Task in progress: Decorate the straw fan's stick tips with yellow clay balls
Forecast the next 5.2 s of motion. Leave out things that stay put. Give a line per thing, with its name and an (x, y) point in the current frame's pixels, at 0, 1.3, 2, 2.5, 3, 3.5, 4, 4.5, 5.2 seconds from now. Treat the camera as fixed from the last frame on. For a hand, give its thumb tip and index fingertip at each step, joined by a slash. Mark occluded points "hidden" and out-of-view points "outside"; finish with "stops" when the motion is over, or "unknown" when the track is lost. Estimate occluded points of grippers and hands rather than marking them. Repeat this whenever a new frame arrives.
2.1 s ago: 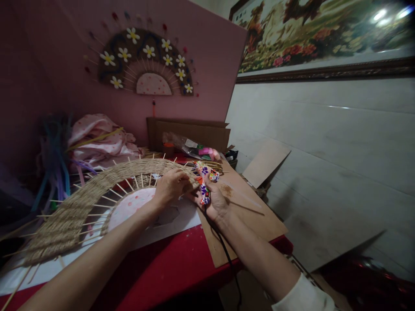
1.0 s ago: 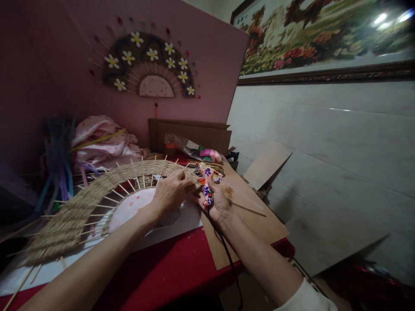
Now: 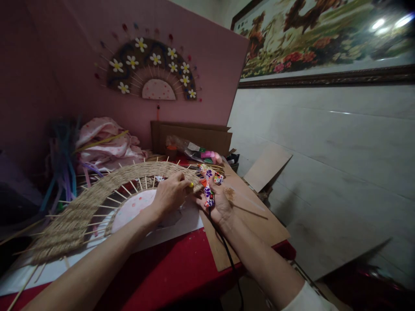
floral hot glue gun: (208, 181) (209, 180) (209, 180) (209, 180) (209, 180) (209, 181) (216, 181) (223, 179) (196, 171)
left hand: (189, 187)/(188, 189) (189, 189)/(191, 189) (191, 188)/(192, 187) (191, 186)/(189, 187) (192, 186)/(190, 188) (187, 178)/(189, 176) (180, 167)/(179, 173) (170, 179)/(165, 176) (168, 181)/(171, 175)
right hand: (209, 174)/(201, 175) (211, 175)/(202, 173) (209, 175)/(201, 173) (209, 175)/(199, 176) (208, 176)/(201, 175) (209, 175)/(202, 177) (209, 178)/(207, 184) (213, 178)/(214, 183) (178, 185)/(183, 183)

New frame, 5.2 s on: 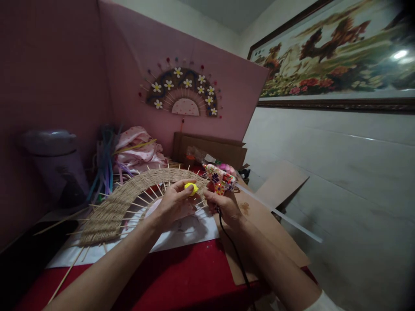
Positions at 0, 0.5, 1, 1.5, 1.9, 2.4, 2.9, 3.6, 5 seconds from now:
floral hot glue gun: (220, 181) (223, 190) (220, 193) (221, 192) (222, 190) (223, 192) (223, 192) (223, 194) (230, 188)
yellow clay lump: (191, 187) (197, 193) (199, 196) (199, 198) (199, 195) (199, 198) (200, 199) (199, 203) (186, 202)
left hand: (196, 187)/(196, 182) (202, 194)/(199, 190) (205, 197)/(203, 192) (205, 197)/(199, 195) (207, 200)/(200, 193) (208, 202)/(202, 195) (209, 201)/(205, 197) (203, 193)/(202, 203) (197, 190)/(196, 189)
right hand: (204, 192)/(207, 190) (207, 197)/(208, 191) (204, 200)/(205, 197) (206, 199)/(207, 198) (206, 197)/(206, 195) (206, 197)/(207, 196) (207, 198)/(207, 196) (207, 199)/(207, 197) (212, 193)/(214, 191)

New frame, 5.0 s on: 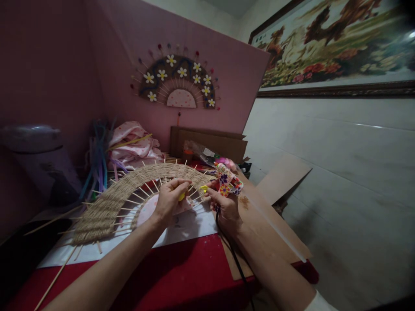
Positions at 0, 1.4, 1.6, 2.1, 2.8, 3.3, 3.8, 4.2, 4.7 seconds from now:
floral hot glue gun: (227, 181) (219, 187) (218, 187) (220, 187) (225, 182) (217, 189) (232, 179) stops
yellow clay lump: (182, 197) (186, 208) (185, 207) (185, 208) (186, 207) (186, 209) (185, 205) (185, 206) (185, 201)
small yellow clay ball: (204, 188) (201, 194) (200, 195) (200, 195) (202, 190) (201, 196) (195, 191) (196, 194) (194, 190)
left hand: (192, 185)/(192, 184) (201, 190)/(196, 200) (200, 189)/(195, 201) (202, 192)/(195, 203) (200, 188)/(200, 194) (203, 192)/(195, 201) (198, 187)/(196, 192) (199, 193)/(200, 188) (196, 184)/(196, 189)
right hand: (208, 188)/(210, 185) (201, 195)/(203, 193) (201, 197)/(203, 191) (202, 196)/(203, 190) (206, 190)/(208, 188) (200, 200)/(203, 194) (213, 185)/(217, 183) (214, 184)/(220, 180) (214, 184)/(220, 181)

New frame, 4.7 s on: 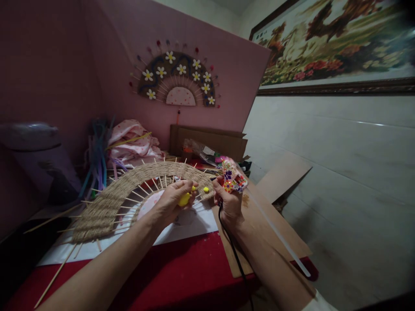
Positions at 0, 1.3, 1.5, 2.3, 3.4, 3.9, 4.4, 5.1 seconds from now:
floral hot glue gun: (231, 177) (220, 186) (218, 187) (222, 184) (224, 184) (224, 183) (225, 182) (219, 185)
yellow clay lump: (184, 200) (187, 206) (189, 199) (192, 192) hidden hidden hidden (187, 205)
small yellow clay ball: (194, 188) (199, 191) (199, 192) hidden hidden hidden (206, 296) (201, 193)
left hand: (195, 182)/(196, 187) (204, 188)/(198, 190) (199, 191)/(197, 185) (194, 182)/(196, 182) unknown

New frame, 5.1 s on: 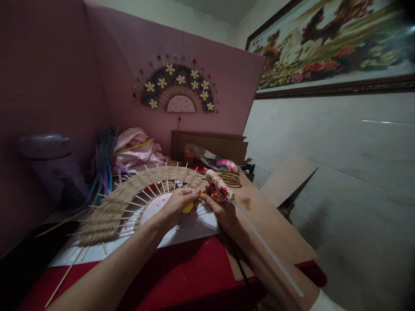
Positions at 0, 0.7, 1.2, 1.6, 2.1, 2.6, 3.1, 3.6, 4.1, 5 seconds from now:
floral hot glue gun: (219, 187) (221, 187) (220, 187) (219, 188) (222, 183) (220, 185) (223, 184) (220, 184) (225, 182) (219, 185)
yellow clay lump: (188, 207) (199, 197) (198, 195) (198, 196) (198, 194) (199, 197) (199, 193) (199, 196) (190, 203) (191, 207)
left hand: (203, 189)/(198, 201) (201, 194)/(200, 190) (198, 188)/(201, 186) (199, 189)/(202, 187) (198, 187)/(199, 186) (201, 190)/(200, 188) (198, 189)/(197, 185) (200, 190)/(199, 187) (197, 190)/(197, 192) (201, 190)/(198, 200)

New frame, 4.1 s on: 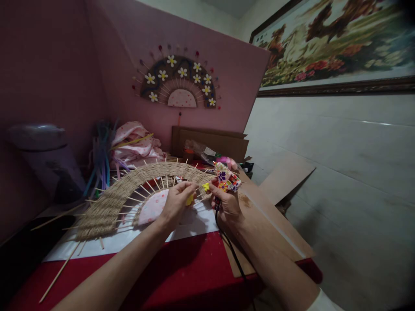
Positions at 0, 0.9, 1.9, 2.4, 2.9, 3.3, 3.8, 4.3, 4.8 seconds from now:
floral hot glue gun: (226, 179) (219, 182) (234, 177) (233, 177) (228, 177) (223, 177) (220, 169) (216, 170) (214, 176)
yellow clay lump: (190, 200) (191, 203) (190, 204) (189, 204) (189, 205) (187, 203) (183, 197) stops
small yellow clay ball: (206, 186) (200, 192) (196, 191) (197, 189) (196, 188) hidden hidden hidden hidden
left hand: (197, 187)/(197, 189) (202, 187)/(198, 197) (199, 183)/(201, 192) (201, 185)/(202, 190) (198, 182)/(200, 190) (196, 181)/(196, 190) (193, 179)/(190, 177) (188, 178)/(187, 178) (188, 179)/(188, 180)
right hand: (210, 185)/(213, 182) (204, 190)/(205, 189) (218, 180)/(221, 178) (217, 181)/(222, 179) (215, 180)/(217, 181) (217, 177)/(212, 182) (218, 170)/(212, 176) (215, 173)/(215, 181) (213, 175)/(214, 188)

